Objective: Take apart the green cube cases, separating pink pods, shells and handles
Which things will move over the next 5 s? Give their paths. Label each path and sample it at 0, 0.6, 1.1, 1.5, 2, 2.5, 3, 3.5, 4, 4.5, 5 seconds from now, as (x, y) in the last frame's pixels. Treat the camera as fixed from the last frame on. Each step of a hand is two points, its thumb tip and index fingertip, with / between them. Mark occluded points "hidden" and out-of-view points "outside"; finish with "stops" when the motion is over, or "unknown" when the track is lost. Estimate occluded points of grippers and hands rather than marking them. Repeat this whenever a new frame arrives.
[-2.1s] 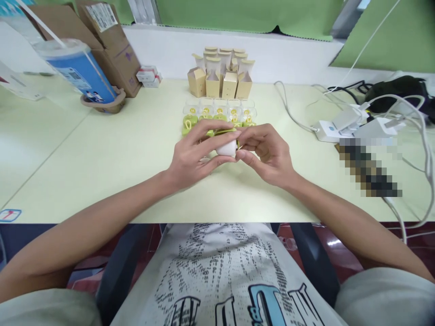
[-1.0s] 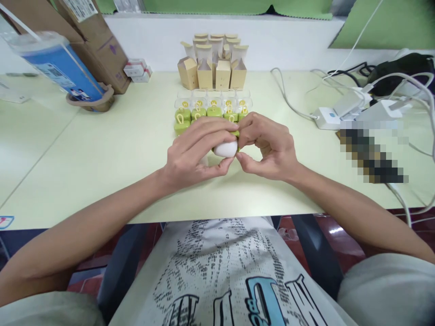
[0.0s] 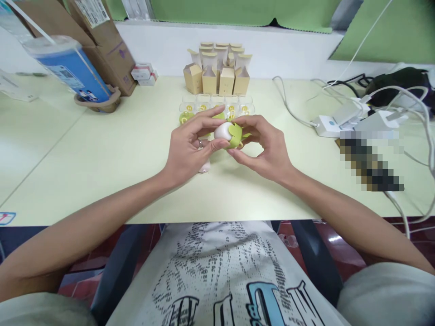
green shell with yellow loop: (235, 134) (230, 113) (218, 126) (219, 131) (219, 129) (219, 129) (219, 129) (219, 129) (219, 129) (219, 129) hidden
pale pink pod: (223, 133) (225, 121) (218, 134) (219, 138) (219, 137) (219, 137) (219, 137) (219, 137) (219, 137) hidden hidden
green shell with yellow loop: hidden hidden hidden hidden (233, 121) (233, 121) (233, 121) (237, 145) (236, 135) (243, 117) (243, 130)
pale pink pod: hidden (202, 148) (202, 148) (202, 148) (202, 148) (202, 148) (202, 148) (202, 148) (201, 149) (202, 149) (229, 135)
green shell with yellow loop: hidden (234, 132) (234, 132) (234, 132) (234, 132) (234, 132) (234, 132) (244, 157) (245, 165) stops
left hand: (230, 144)/(229, 121) (180, 92)/(166, 93) (200, 125)/(200, 120) (204, 124)/(200, 119) (185, 101)/(172, 103) (177, 119)/(178, 115) (174, 115)/(175, 112) (177, 100)/(178, 101) (203, 147)/(209, 147) (205, 149)/(212, 149) (218, 136)/(229, 136)
right hand: (225, 153)/(229, 123) (229, 126)/(227, 102) (214, 137)/(222, 121) (210, 131)/(223, 121) (211, 110)/(226, 111) (234, 113)/(235, 110) (230, 120)/(229, 119) (232, 137)/(235, 137) (229, 136)/(228, 131) (252, 107)/(245, 107) (246, 124)/(231, 121)

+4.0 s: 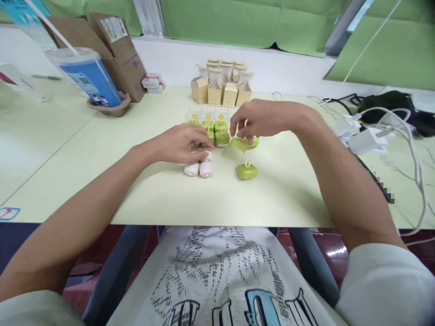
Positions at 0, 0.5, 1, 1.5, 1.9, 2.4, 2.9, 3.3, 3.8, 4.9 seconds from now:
green shell with yellow loop: (239, 144) (247, 128) (248, 141) (251, 144) (249, 142) (237, 138) (236, 142) (234, 140) (237, 145) (244, 140)
pale pink pod: (206, 156) (207, 156) (233, 144) (230, 145) (235, 150) (229, 152) (228, 154) (229, 152) (229, 155) (236, 143)
left hand: (207, 154)/(213, 154) (210, 155)/(216, 156) (223, 144)/(233, 145) (225, 150)/(228, 146) (231, 157)/(245, 147) (235, 170)/(239, 145) (237, 166)/(239, 150) (235, 165)/(236, 150) (233, 165)/(237, 154) (240, 170)/(238, 144)
right hand: (233, 145)/(232, 140) (256, 120)/(249, 120) (250, 136)/(236, 132) (248, 147)/(232, 139) (233, 166)/(228, 138) (236, 168)/(238, 147) (233, 164)/(235, 159) (236, 163)/(235, 159) (235, 163)/(237, 162) (240, 157)/(235, 127)

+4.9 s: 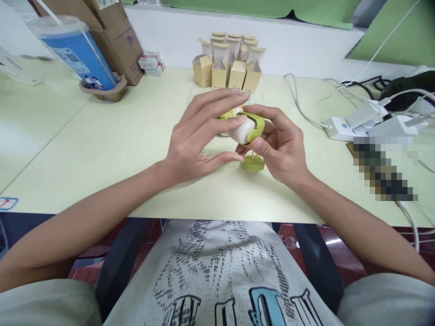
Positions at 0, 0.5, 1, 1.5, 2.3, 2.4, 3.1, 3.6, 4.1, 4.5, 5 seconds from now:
green shell with yellow loop: (254, 126) (254, 118) (263, 51) (243, 111) (240, 115) stops
pale pink pod: (243, 130) (246, 127) (253, 72) hidden hidden hidden hidden hidden hidden hidden hidden
left hand: (245, 162)/(245, 131) (220, 126)/(226, 109) (178, 97)/(177, 94) (185, 112)/(187, 111) (184, 113)/(187, 112) (185, 112)/(187, 112) (186, 112)/(187, 110) (188, 111)/(186, 110) (190, 107)/(184, 106) stops
right hand: (247, 147)/(242, 112) (271, 121)/(255, 97) (247, 80)/(255, 52) (242, 122)/(236, 107) (239, 124)/(236, 111) (240, 124)/(235, 112) (234, 116)/(234, 113) (234, 108)/(232, 112) (241, 90)/(233, 86) (237, 92)/(228, 80) (246, 76)/(237, 73)

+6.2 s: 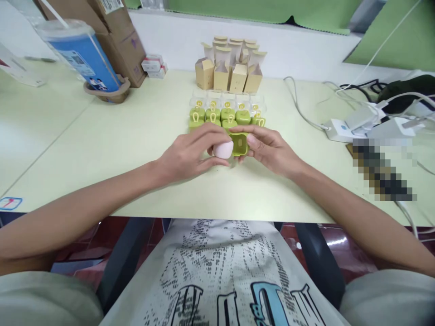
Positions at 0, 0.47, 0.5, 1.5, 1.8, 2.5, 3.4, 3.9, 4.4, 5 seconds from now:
green shell with yellow loop: (239, 144) (236, 151) (236, 151) (229, 141) (235, 142) (238, 145) (239, 145) (235, 143) (271, 103) (248, 126)
pale pink pod: (224, 149) (227, 150) (227, 150) (220, 144) (227, 147) (228, 150) (229, 150) (223, 141) (259, 103) hidden
left hand: (230, 168)/(231, 145) (232, 170)/(230, 143) (232, 169)/(230, 142) (233, 166)/(221, 142) (232, 166)/(238, 152) (233, 164)/(238, 148) (239, 164)/(229, 150) (233, 157)/(227, 134) (216, 127)/(211, 124) (195, 120)/(190, 111)
right hand: (245, 138)/(228, 134) (238, 150)/(225, 139) (238, 151)/(226, 139) (225, 161)/(231, 148) (228, 166)/(237, 152) (230, 166)/(236, 157) (232, 168)/(233, 156) (226, 167)/(228, 130) (259, 120)/(270, 92) (244, 133)/(243, 124)

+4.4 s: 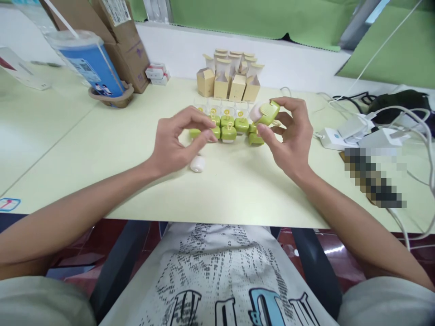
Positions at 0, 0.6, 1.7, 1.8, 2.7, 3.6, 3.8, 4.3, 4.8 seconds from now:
green shell with yellow loop: (268, 112) (245, 132) stops
pale pink pod: (257, 112) hidden (243, 142) (243, 143) (243, 143) (243, 143) (243, 143) (243, 143) hidden
green shell with yellow loop: (254, 128) (254, 128) (254, 128) (254, 128) (254, 128) (260, 134) (270, 143) (292, 112) (244, 151)
pale pink pod: (197, 164) (197, 164) (197, 164) (197, 164) (197, 164) (197, 164) (197, 164) (198, 165) (226, 155)
green shell with yellow loop: (256, 139) (256, 139) (256, 139) (256, 139) (256, 139) (262, 142) (275, 151) (286, 157) (286, 157)
left hand: (216, 133)/(212, 131) (196, 125)/(191, 117) (199, 118)/(192, 117) (196, 113)/(190, 114) (194, 113)/(187, 116) (194, 116)/(187, 118) (197, 116)/(189, 117) (205, 175)/(202, 165) (232, 168)/(228, 148)
right hand: (257, 127)/(267, 103) (243, 139)/(241, 130) (241, 134)/(237, 125) (240, 156)/(237, 137) (244, 146)/(240, 125) (257, 142)/(252, 128) (266, 143)/(263, 140) (292, 100)/(285, 100) (245, 142)/(236, 140)

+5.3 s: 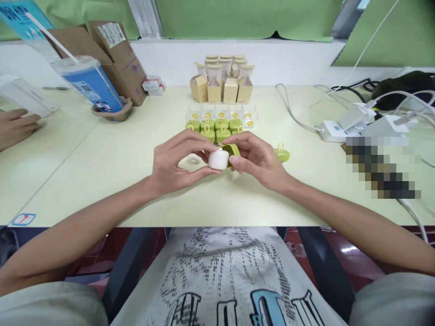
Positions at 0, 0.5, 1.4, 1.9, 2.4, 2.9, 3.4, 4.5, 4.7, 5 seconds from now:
green shell with yellow loop: (231, 154) (232, 155) (226, 151) (224, 148) (226, 149) (227, 151) (229, 149) (283, 88) (277, 106) (254, 128)
pale pink pod: (218, 159) (217, 160) (216, 161) (216, 161) (222, 162) (225, 164) (225, 161) (272, 86) (272, 112) hidden
left hand: (224, 171)/(217, 152) (221, 172)/(216, 152) (226, 185)/(224, 158) (227, 186)/(224, 153) (226, 176)/(227, 158) (229, 178)/(225, 162) (230, 172)/(227, 157) (224, 165)/(227, 161) (195, 127)/(193, 123) (192, 131)/(181, 122)
right hand: (227, 166)/(223, 146) (224, 173)/(219, 146) (223, 177)/(226, 148) (222, 171)/(221, 164) (228, 172)/(227, 166) (230, 175)/(228, 167) (230, 174)/(230, 168) (264, 109)/(281, 83) (269, 117)/(275, 96) (249, 135)/(252, 122)

